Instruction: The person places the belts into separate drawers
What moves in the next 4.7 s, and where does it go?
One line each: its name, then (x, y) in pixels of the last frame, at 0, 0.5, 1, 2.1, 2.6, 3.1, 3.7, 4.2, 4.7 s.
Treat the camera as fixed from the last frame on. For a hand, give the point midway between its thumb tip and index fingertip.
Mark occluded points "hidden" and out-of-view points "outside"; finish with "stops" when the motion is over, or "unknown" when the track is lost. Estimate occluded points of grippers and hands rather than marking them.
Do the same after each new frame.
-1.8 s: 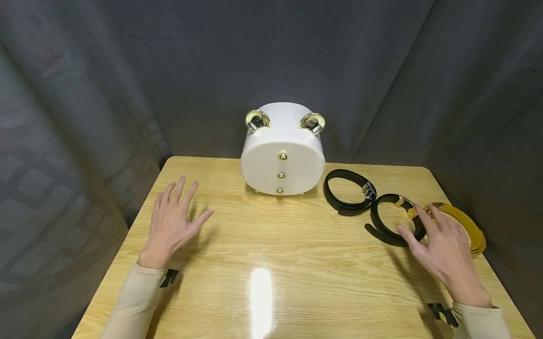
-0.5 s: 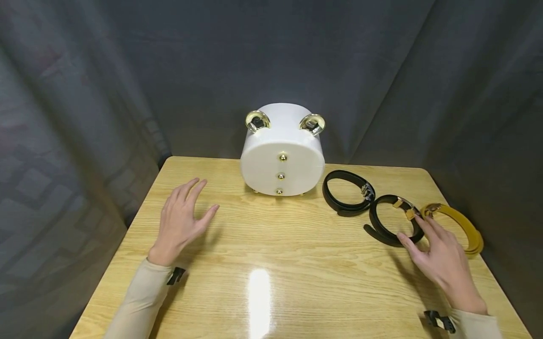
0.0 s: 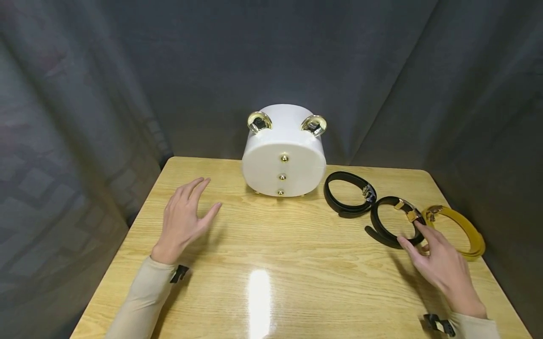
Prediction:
left hand: (215, 193) (219, 189) (227, 186) (244, 186) (253, 187) (263, 184) (271, 177) (275, 172) (282, 167)
right hand: (414, 232) (411, 234) (410, 235) (406, 241) (406, 242) (404, 243) stops

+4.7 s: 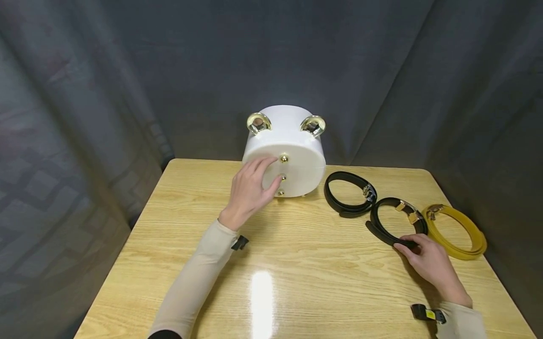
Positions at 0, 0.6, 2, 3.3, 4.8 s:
left hand: (281, 168) (286, 164) (290, 158) (290, 162) (289, 167)

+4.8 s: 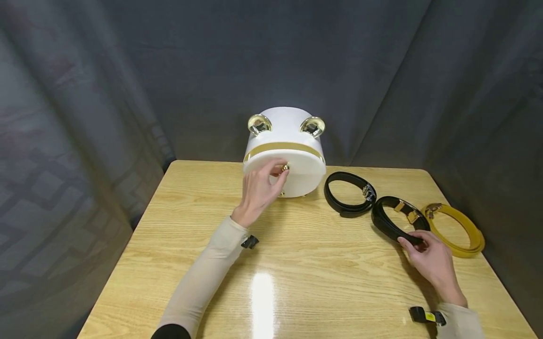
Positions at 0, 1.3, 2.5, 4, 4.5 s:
coiled black belt with gold buckle: (401, 222) (408, 218) (413, 213) (421, 207) (424, 204)
left hand: (290, 168) (290, 174) (290, 179) (290, 187) (275, 179)
right hand: (411, 240) (418, 236) (424, 233) (432, 229) (435, 228)

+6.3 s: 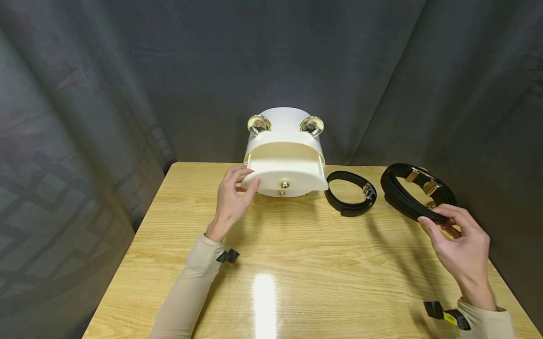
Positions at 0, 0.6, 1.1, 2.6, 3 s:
coiled black belt with gold buckle: (418, 193) (415, 192) (408, 189) (386, 182) (373, 179)
right hand: (434, 218) (433, 217) (426, 213) (405, 207) (394, 203)

